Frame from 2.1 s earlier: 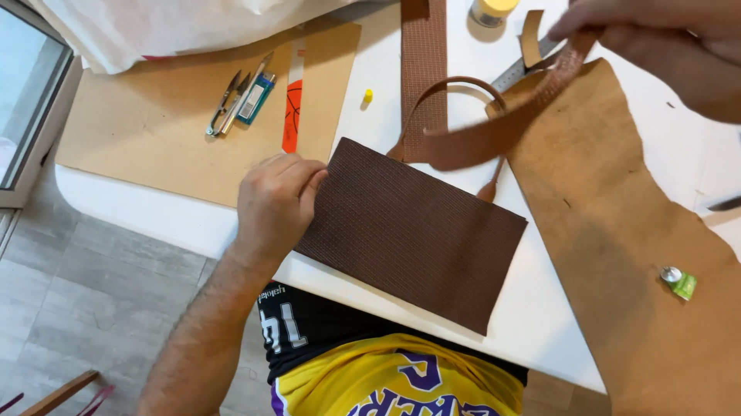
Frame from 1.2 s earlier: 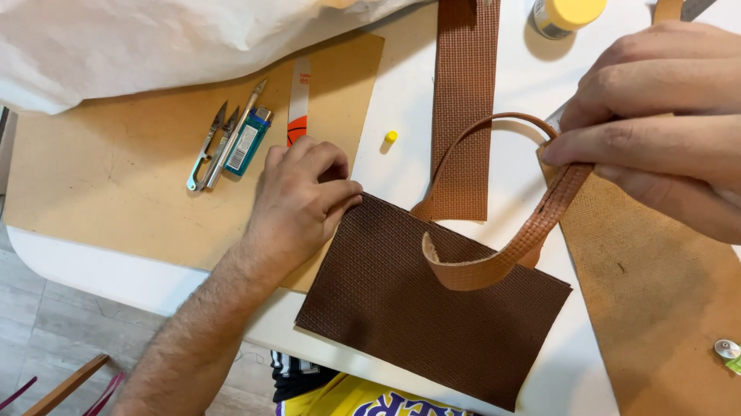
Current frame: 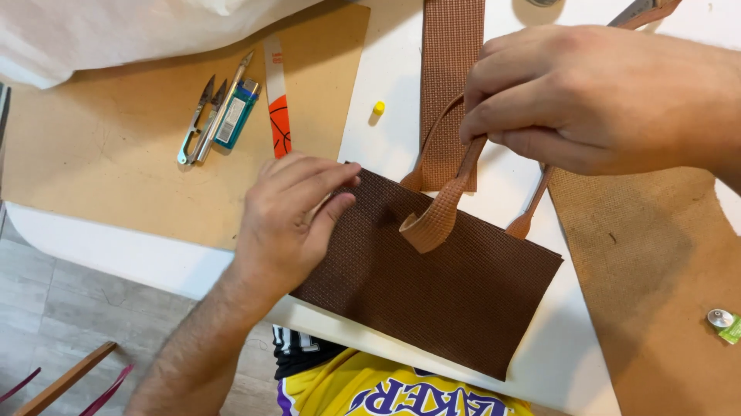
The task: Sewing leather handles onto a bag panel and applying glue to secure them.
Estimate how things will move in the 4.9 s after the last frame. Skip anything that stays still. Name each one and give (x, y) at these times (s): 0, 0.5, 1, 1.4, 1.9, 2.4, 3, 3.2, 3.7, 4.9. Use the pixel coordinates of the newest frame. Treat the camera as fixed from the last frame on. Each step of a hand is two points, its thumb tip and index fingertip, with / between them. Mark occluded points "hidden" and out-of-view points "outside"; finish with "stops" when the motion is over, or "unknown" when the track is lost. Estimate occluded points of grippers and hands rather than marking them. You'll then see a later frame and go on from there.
tan textured leather handle strap: (463, 173) (459, 178) (467, 182) (493, 170) (500, 173) (497, 176) (475, 185) (472, 186) (458, 195) (446, 194)
left hand: (353, 189)/(359, 168) (391, 238)/(390, 208) (392, 231)/(388, 209) (405, 280)/(389, 249) (413, 292)/(385, 259) (422, 310)/(390, 262) (415, 301)/(381, 258) (411, 297)/(380, 256) (406, 294)/(380, 260) (379, 256)/(367, 242)
right hand: (491, 126)/(465, 133) (488, 132)/(461, 138) (505, 130)/(473, 140) (540, 115)/(502, 126) (544, 123)/(508, 132) (538, 129)/(502, 138) (512, 138)/(479, 145) (507, 142)/(478, 147) (490, 149)/(463, 155) (476, 150)/(453, 157)

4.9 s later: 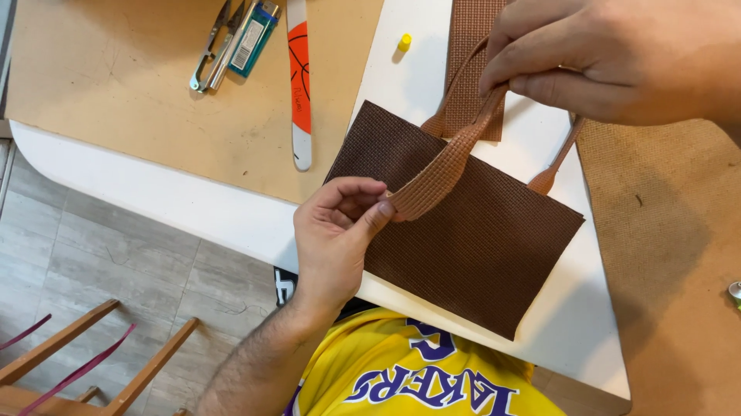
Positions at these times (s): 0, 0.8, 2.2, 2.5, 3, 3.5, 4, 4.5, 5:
tan textured leather handle strap: (471, 132) (445, 127) (424, 139) (427, 141) (424, 144) (425, 141) (427, 142) (428, 152) (431, 149)
left hand: (393, 203)/(382, 187) (374, 210)/(362, 213) (385, 202)/(386, 202) (387, 204)/(390, 203) (386, 203)/(389, 200) (387, 201)/(390, 200) (385, 203)/(390, 202) (381, 212)/(383, 212) (381, 204)/(388, 199)
right hand: (510, 79)/(482, 91) (475, 104)/(445, 93) (442, 127)/(416, 123) (446, 130)/(419, 126) (438, 130)/(417, 128) (439, 129)/(418, 126) (444, 129)/(422, 125) (450, 147)/(420, 135) (451, 138)/(421, 134)

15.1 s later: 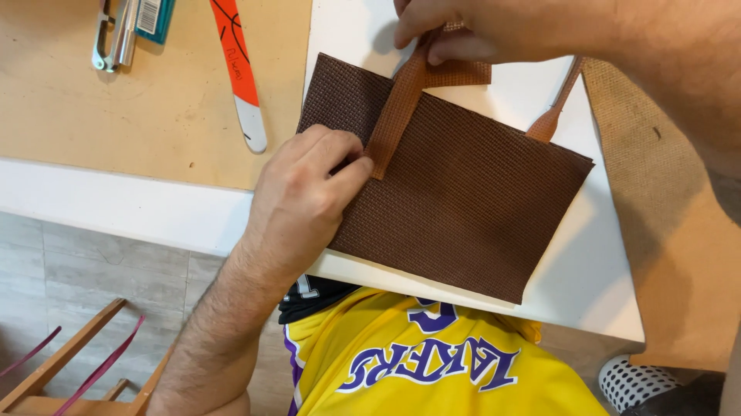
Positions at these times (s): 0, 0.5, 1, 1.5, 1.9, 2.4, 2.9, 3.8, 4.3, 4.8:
tan textured leather handle strap: (408, 86) (408, 85) (409, 74) (413, 70) (415, 68) (415, 71) (414, 70) (414, 68) (418, 63) (419, 59)
left hand: (361, 153)/(359, 168) (365, 152)/(358, 169) (375, 143)/(365, 147) (373, 144)/(370, 151) (377, 141)/(366, 149) (373, 141)/(372, 148) (381, 139)/(379, 139) (357, 173)/(366, 151) (356, 176)/(374, 154) (393, 155)/(391, 109)
right hand: (431, 57)/(403, 45) (424, 48)/(413, 41) (436, 47)/(449, 46) (410, 159)/(412, 127) (410, 177)/(416, 134) (409, 173)/(409, 147) (415, 173)/(390, 156) (401, 196)/(381, 166) (388, 213)/(382, 179) (412, 147)/(429, 85)

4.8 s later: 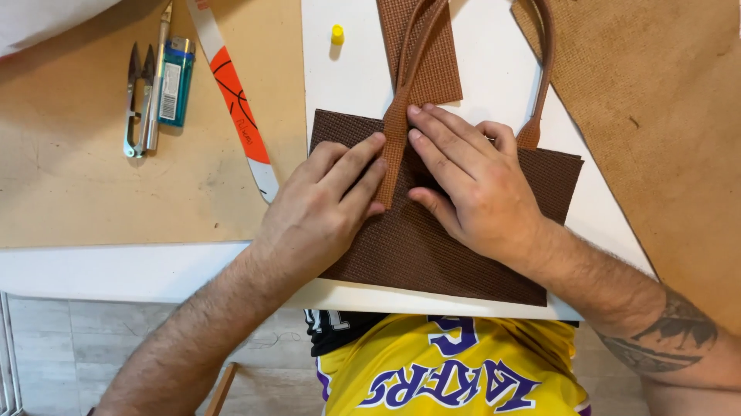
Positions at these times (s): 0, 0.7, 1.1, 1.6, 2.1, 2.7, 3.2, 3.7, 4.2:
left hand: (389, 198)/(381, 159) (386, 199)/(388, 155) (386, 197)/(381, 151) (361, 186)/(386, 151) (370, 181)/(374, 137) (364, 119)/(362, 122) (357, 113)/(360, 116) (344, 108)/(366, 95) (357, 197)/(364, 170)
right hand: (405, 189)/(409, 133) (410, 173)/(410, 121) (417, 171)/(418, 137) (416, 177)/(414, 157) (418, 177)/(423, 147) (428, 125)/(425, 113) (428, 128)/(431, 112) (425, 137)/(431, 116) (398, 238)/(381, 218)

